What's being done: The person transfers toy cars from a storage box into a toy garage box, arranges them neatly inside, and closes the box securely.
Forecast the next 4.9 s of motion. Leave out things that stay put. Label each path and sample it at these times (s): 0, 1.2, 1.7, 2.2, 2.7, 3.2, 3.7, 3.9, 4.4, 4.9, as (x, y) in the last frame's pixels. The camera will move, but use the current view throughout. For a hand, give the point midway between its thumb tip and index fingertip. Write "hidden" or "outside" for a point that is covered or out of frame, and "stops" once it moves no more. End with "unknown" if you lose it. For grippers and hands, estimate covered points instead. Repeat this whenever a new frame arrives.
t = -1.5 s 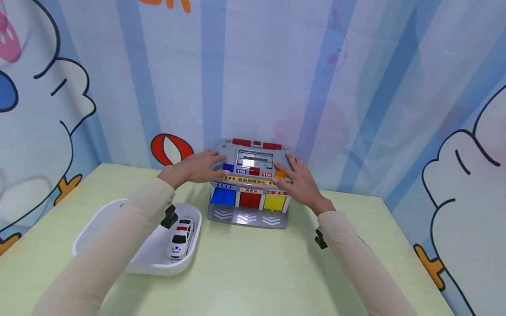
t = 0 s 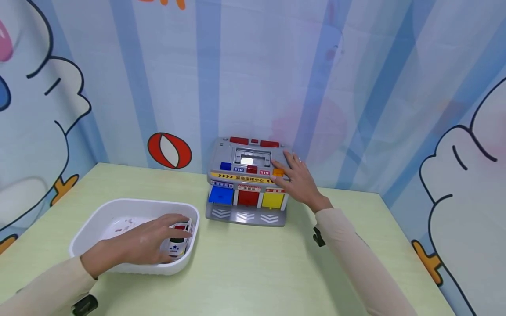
white toy police car: (179, 239) (177, 240) (176, 240) (176, 241) (172, 234) (197, 235) (216, 236) (221, 237) (226, 238) (227, 232)
left hand: (191, 243) (190, 244) (190, 246) (189, 249) (184, 239) (208, 242) (225, 244) (228, 245) (232, 244) (233, 238)

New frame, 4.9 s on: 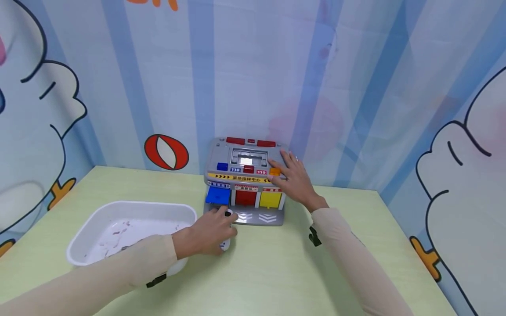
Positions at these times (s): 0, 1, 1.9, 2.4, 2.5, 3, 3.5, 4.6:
white toy police car: (225, 233) (223, 230) (219, 228) (220, 226) (220, 225) (222, 223) (220, 223) hidden
left hand: (231, 238) (230, 234) (226, 232) (226, 228) (227, 227) (227, 224) (226, 221) (224, 220)

